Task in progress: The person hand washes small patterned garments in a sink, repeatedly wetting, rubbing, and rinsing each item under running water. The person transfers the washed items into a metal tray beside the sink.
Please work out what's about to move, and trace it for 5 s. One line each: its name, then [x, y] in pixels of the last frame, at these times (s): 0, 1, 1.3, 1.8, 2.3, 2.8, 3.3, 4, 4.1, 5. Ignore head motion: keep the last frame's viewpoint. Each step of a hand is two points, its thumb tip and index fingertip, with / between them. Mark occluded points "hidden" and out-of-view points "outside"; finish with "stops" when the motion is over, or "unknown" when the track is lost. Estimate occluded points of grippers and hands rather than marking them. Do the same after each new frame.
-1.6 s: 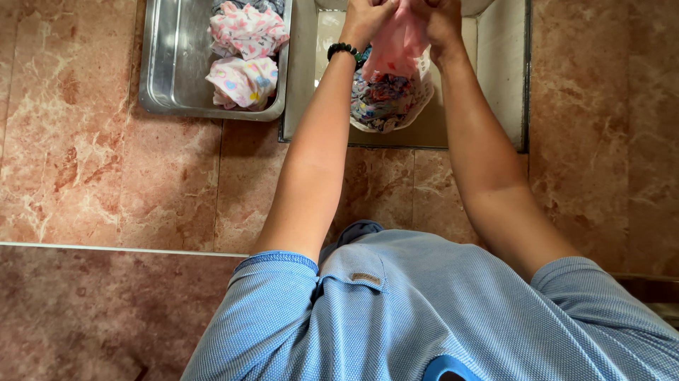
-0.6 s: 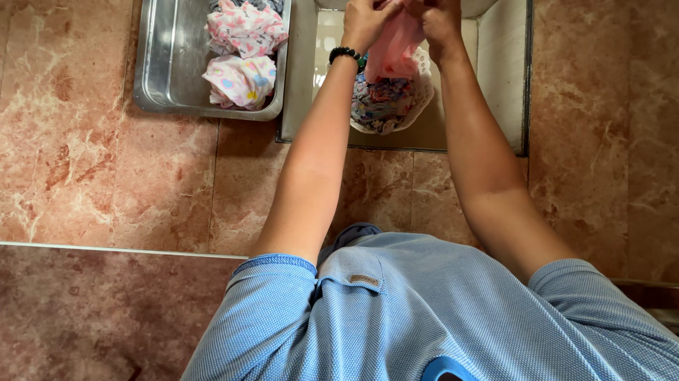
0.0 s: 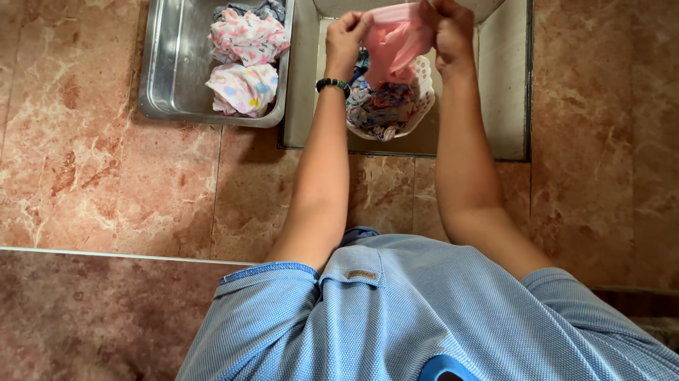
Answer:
pink underwear: [395, 40] [390, 55] [393, 51] [394, 54] [391, 50] [383, 41] [392, 38] [385, 42] [370, 45] [398, 41]
left hand: [369, 14]/[373, 19] [390, 23]/[382, 15] [393, 7]/[388, 11] [404, 15]/[398, 16] [385, 13]/[388, 27] [367, 15]/[372, 8] [355, 22]/[359, 4] [359, 26]/outside [361, 28]/outside [361, 26]/outside
right hand: [423, 3]/[423, 13] [418, 22]/[418, 15] [425, 6]/[423, 14] [411, 11]/[417, 12] [420, 21]/[431, 7] [412, 32]/[415, 35] [437, 12]/[446, 14] [442, 17]/[449, 12] [444, 17]/[449, 16] [443, 10]/[451, 9]

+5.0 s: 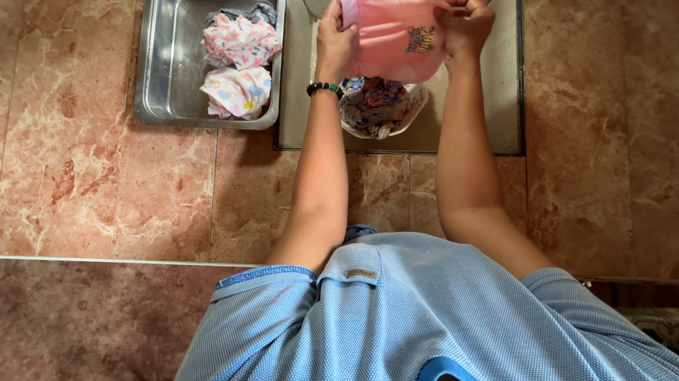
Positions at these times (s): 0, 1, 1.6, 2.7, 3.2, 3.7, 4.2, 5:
pink underwear: [394, 39] [393, 46] [391, 33] [391, 37] [393, 34] [381, 71] [380, 70] [387, 44]
left hand: [356, 26]/outside [367, 24]/[358, 12] [365, 9]/outside [367, 35]/[361, 1] [356, 11]/[342, 10] [363, 63]/[351, 26] [355, 49]/[356, 21] [355, 30]/[346, 3]
right hand: [437, 8]/[445, 6] [428, 27]/[442, 4] [448, 1]/[441, 15] [423, 40]/[431, 23] [443, 4]/[463, 3] [449, 13]/[438, 22] [408, 67]/[415, 68] [437, 23]/[455, 15]

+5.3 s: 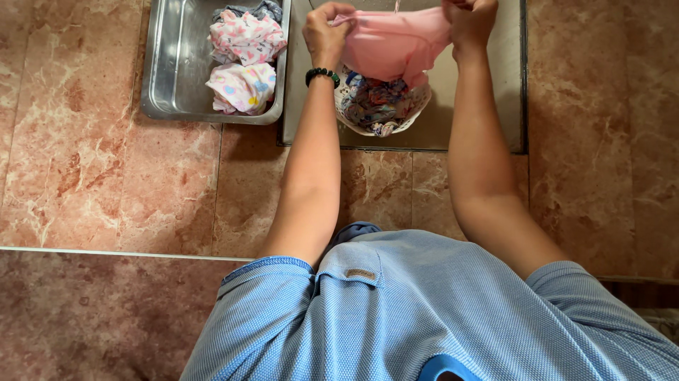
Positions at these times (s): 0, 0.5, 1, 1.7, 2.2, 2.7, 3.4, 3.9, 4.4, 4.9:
pink underwear: [393, 42] [376, 64] [376, 47] [395, 38] [396, 44] [391, 46] [379, 68] [379, 68] [385, 51] [378, 46]
left hand: [352, 20]/[348, 7] [351, 57]/[344, 66] [356, 26]/[356, 12] [357, 19]/outside [362, 26]/outside [361, 54]/[353, 17] [355, 89]/[349, 67] [358, 92]/[356, 69] [337, 77]/[331, 62] [334, 78]/[328, 60]
right hand: [442, 3]/[448, 4] [422, 39]/[424, 38] [422, 50]/[425, 56] [450, 4]/[449, 5] [442, 29]/[456, 32] [446, 15]/[449, 28] [422, 69]/[419, 60] [419, 67]/[421, 67] outside [402, 6]/[405, 6]

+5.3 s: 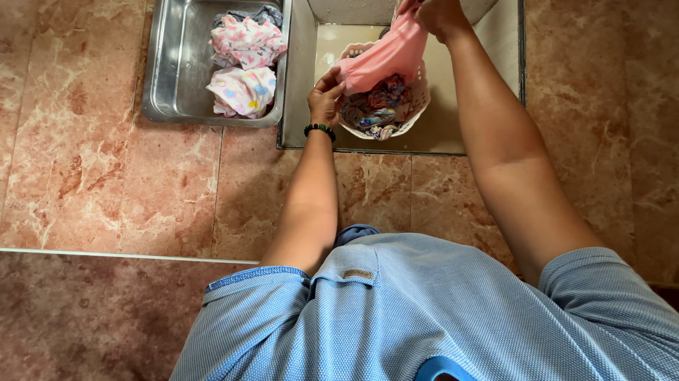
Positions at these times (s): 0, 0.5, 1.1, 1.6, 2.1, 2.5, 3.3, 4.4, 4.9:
pink underwear: [386, 55] [381, 58] [385, 62] [380, 64] [371, 64] [378, 58] [380, 69] [377, 73] [380, 68]
left hand: [343, 85]/[337, 71] [351, 91]/[342, 69] [347, 53]/[347, 41] [340, 63]/[344, 45] [350, 86]/[344, 58] [350, 68]/[353, 45] [352, 68]/[350, 54] [359, 86]/[330, 57] [364, 74]/[337, 59]
right hand: [421, 18]/[408, 13] [400, 41]/[392, 17] [405, 38]/[400, 27] [399, 31]/[402, 22] [395, 29]/[379, 25] [402, 36]/[395, 24] [399, 55]/[408, 46] [401, 66]/[406, 66] [403, 63]/[428, 47]

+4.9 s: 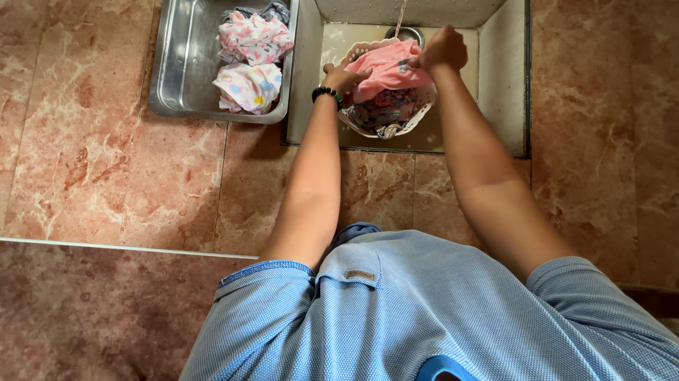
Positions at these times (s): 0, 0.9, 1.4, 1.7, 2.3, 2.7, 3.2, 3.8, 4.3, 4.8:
pink underwear: [386, 67] [387, 67] [386, 65] [384, 54] [384, 45] [381, 45] [394, 49] [386, 57] [369, 71] [375, 60]
left hand: [369, 72]/[343, 56] [368, 58]/[372, 30] [374, 58]/[381, 22] [371, 45]/[375, 7] [350, 46]/[345, 10] [349, 43]/[344, 6] [389, 21]/outside [391, 28]/[394, 1] [351, 75]/[355, 56] [343, 73]/[346, 45]
right hand: [409, 62]/[435, 47] [418, 64]/[419, 72] [397, 76]/[408, 88] [416, 65]/[415, 66] [428, 3]/[443, 2] [431, 17]/[436, 20] [408, 68]/[399, 76] [392, 69]/[388, 77] [393, 54]/[389, 54] [395, 11]/[398, 11]

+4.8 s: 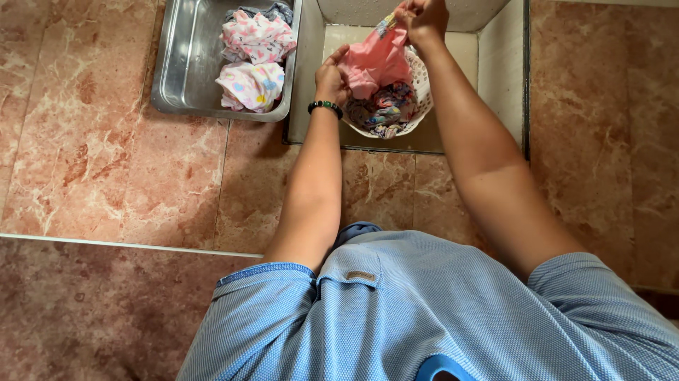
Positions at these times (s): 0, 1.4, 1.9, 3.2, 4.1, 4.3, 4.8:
pink underwear: [376, 61] [387, 52] [395, 70] [399, 57] [396, 50] stops
left hand: [344, 74]/[347, 47] [350, 46]/[351, 50] [360, 42]/[363, 52] [362, 39]/[361, 40] [371, 46]/[349, 28] [371, 46]/[346, 19] [389, 42]/[347, 11]
right hand: [397, 13]/[399, 13] [427, 32]/[438, 30] [444, 45]/[446, 49] [462, 28]/[462, 30] [440, 26]/[455, 2] [437, 28]/outside [434, 33]/outside

